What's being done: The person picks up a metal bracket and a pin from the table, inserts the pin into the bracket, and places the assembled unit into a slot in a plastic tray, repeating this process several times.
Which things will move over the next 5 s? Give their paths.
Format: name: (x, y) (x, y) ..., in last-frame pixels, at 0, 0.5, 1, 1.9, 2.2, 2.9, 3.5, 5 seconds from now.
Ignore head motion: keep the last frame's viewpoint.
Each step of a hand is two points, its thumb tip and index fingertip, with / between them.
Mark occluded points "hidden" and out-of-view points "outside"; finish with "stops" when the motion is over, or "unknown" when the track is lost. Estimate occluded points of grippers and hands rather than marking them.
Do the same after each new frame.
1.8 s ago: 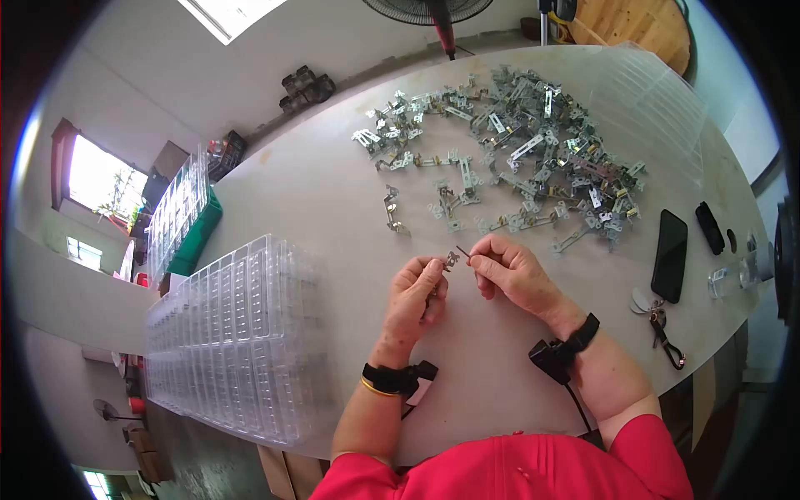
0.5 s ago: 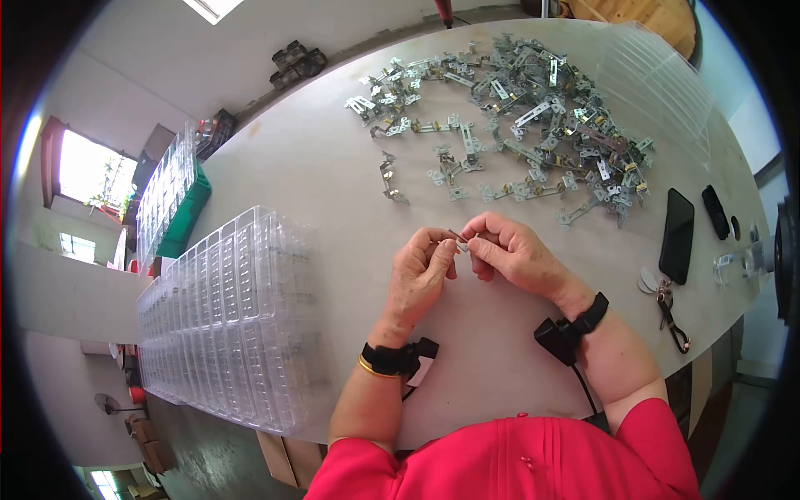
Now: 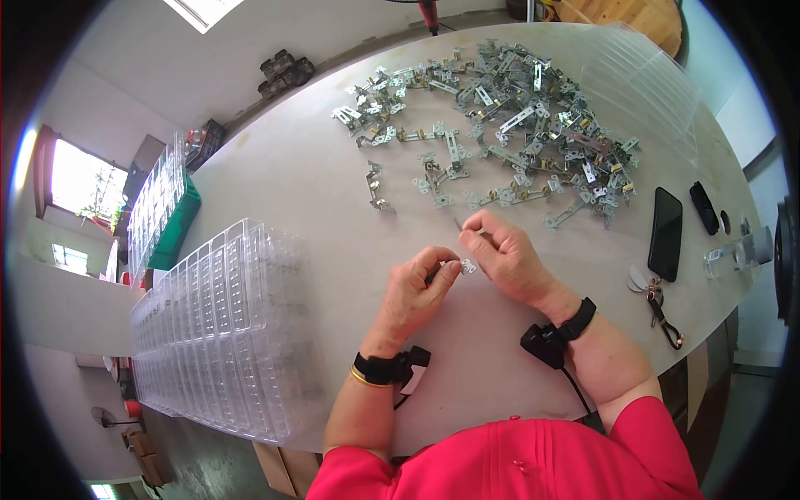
metal bracket: (455, 266) (423, 246) (431, 251) (436, 255) (428, 265) (420, 248) (417, 247) (421, 253)
thin metal pin: (459, 226) (447, 242) (447, 244) (460, 231) (449, 251) (452, 234) (439, 248) (443, 249)
left hand: (455, 263)/(453, 262) (407, 235)/(425, 240) (431, 245)/(436, 244) (431, 246)/(438, 239) (416, 239)/(440, 242) (403, 240)/(421, 223) (419, 247)/(424, 235) (431, 252)/(420, 241)
right hand: (463, 241)/(466, 243) (458, 248)/(459, 253) (459, 250)/(460, 252) (468, 236)/(465, 240) (457, 258)/(455, 258) (462, 237)/(454, 246) (450, 255)/(450, 259) (453, 250)/(446, 244)

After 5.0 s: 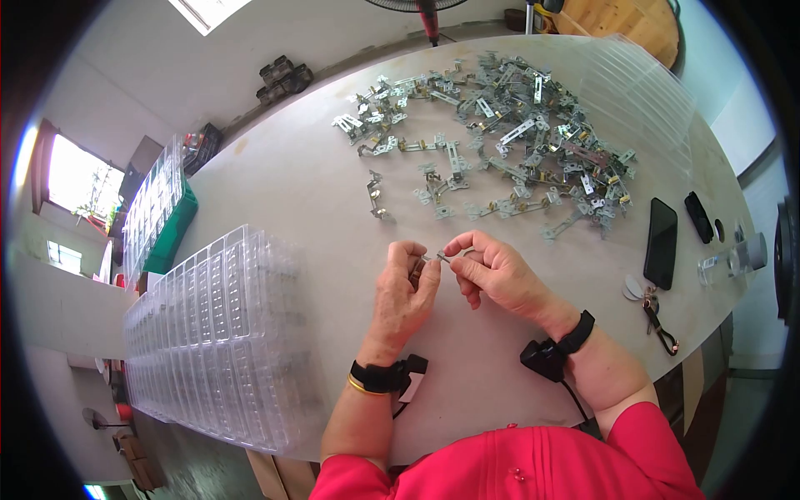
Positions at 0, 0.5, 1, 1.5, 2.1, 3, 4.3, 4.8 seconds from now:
metal bracket: (422, 262) (427, 270) (435, 274) (419, 257) (419, 260) (445, 277) (438, 268) (447, 253)
thin metal pin: (445, 259) (442, 260) (449, 254) (452, 240) (442, 254) (449, 256) (455, 249) (468, 228)
left hand: (433, 262)/(422, 251) (442, 270)/(425, 249) (454, 276)/(437, 260) (414, 254)/(417, 253) (420, 257)/(420, 252) (452, 280)/(435, 268) (446, 275)/(429, 253) (439, 270)/(448, 273)
right hand: (455, 260)/(448, 254) (454, 262)/(445, 261) (456, 260)/(454, 255) (465, 243)/(460, 246) (452, 259)/(449, 262) (457, 255)/(450, 266) (463, 251)/(461, 257) (475, 234)/(472, 240)

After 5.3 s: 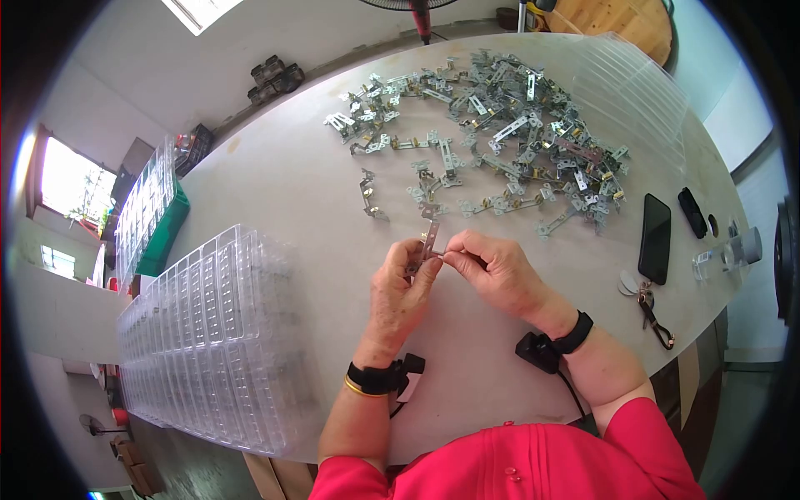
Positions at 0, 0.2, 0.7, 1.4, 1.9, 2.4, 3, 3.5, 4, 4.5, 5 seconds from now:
metal bracket: (429, 242) (431, 243) (433, 250) (440, 249) (442, 250) (431, 248) (451, 263) (443, 262) (441, 256) (445, 309) hidden
thin metal pin: (439, 255) (440, 252) (443, 248) (440, 251) (441, 272) (444, 257) (452, 233) (450, 234) (460, 225) (464, 222) hidden
left hand: (436, 259)/(426, 246) (437, 261)/(427, 245) (441, 265)/(419, 232) (444, 271)/(429, 240) (446, 277)/(440, 248) (438, 273)/(431, 247) (448, 281)/(454, 265) (444, 271)/(432, 260) (434, 265)/(423, 260) (432, 320)/(420, 318) (213, 384)/(208, 376)
right hand: (451, 258)/(455, 254) (453, 258)/(454, 252) (455, 252)/(454, 256) (451, 252)/(446, 262) (456, 271)/(456, 266) (460, 258)/(464, 252) (464, 236)/(459, 238) (459, 239)/(458, 243) (469, 232)/(469, 237) (473, 226)/(473, 233) unknown

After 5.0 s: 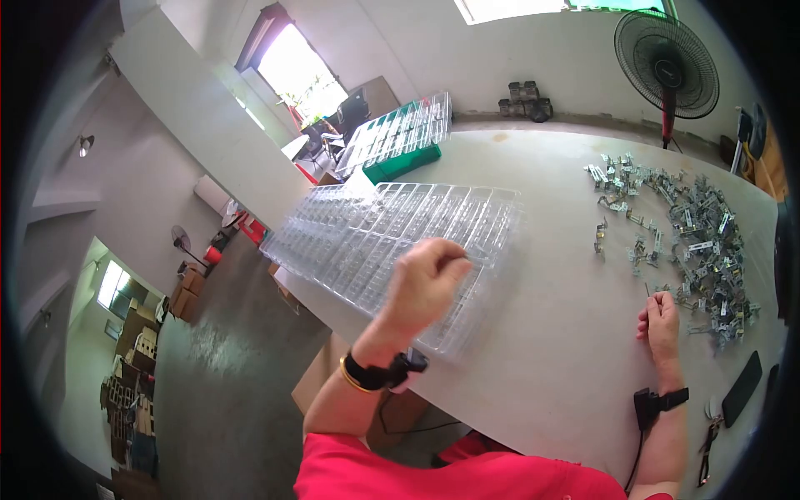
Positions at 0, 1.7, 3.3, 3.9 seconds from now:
left hand: (465, 264)/(461, 258) (379, 205)/(376, 206) (382, 207)/(379, 198) (380, 210)/(374, 204)

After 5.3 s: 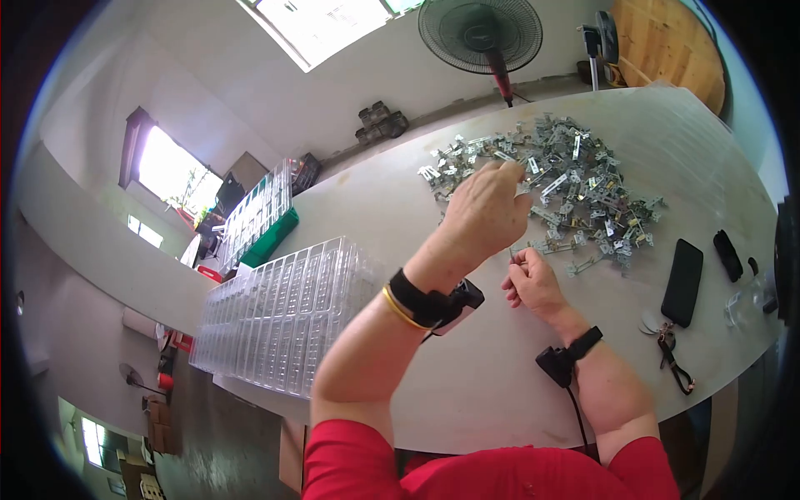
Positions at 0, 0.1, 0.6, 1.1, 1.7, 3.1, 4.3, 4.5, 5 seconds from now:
metal bracket: hidden hidden (443, 225) (457, 240) (455, 257) (442, 231) (485, 255) (491, 261) (494, 259)
thin metal pin: (511, 255) (511, 253) (509, 258) (503, 263) (493, 259) (445, 374) (483, 257) (489, 256) (494, 257)
left hand: (521, 199)/(512, 179) (505, 201)/(495, 185) (456, 230)/(436, 230) (458, 249)/(452, 249) (445, 246)/(454, 247) (429, 216)/(436, 217) (474, 253)/(484, 251) (481, 258)/(489, 253) (482, 259)/(486, 252)
right hand: (512, 265)/(512, 265) (511, 265)/(512, 265) (509, 269)/(511, 268) (504, 271)/(507, 270) (496, 267)/(499, 273) (455, 373)/(462, 378) (491, 264)/(491, 269) (495, 261)/(495, 267) (498, 262)/(501, 263)

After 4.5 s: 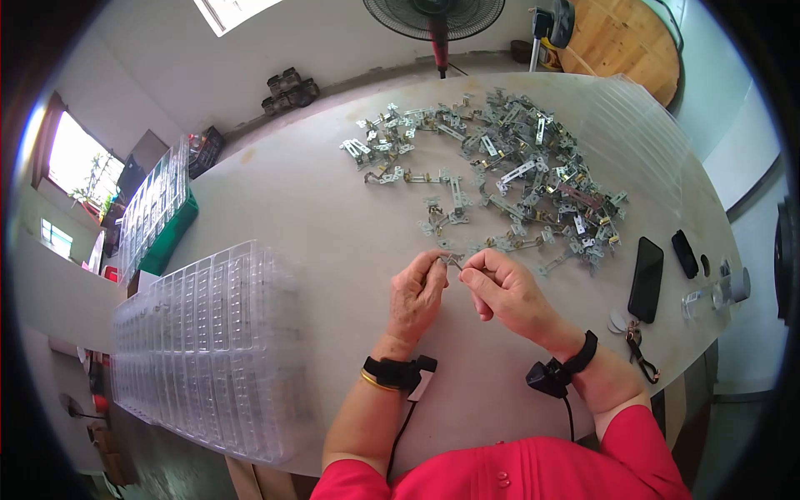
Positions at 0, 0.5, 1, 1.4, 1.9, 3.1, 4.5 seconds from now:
metal bracket: (445, 261) (450, 260) (463, 268) (469, 281) (439, 257) (445, 264) (483, 293)
thin metal pin: (458, 266) (460, 265) (461, 260) (469, 261) (474, 250) (466, 263) hidden
left hand: (438, 262)/(446, 254) (440, 263)/(444, 254) (456, 271)/(457, 263) (462, 280)/(466, 271) (431, 257)/(446, 255) (438, 265)/(445, 261) (472, 291)/(465, 286)
right hand: (467, 273)/(465, 278) (468, 272)/(468, 271) (468, 270)/(466, 270) (473, 265)/(473, 273) (479, 259)/(479, 270) (473, 269)/(475, 279) (484, 259)/(485, 271)

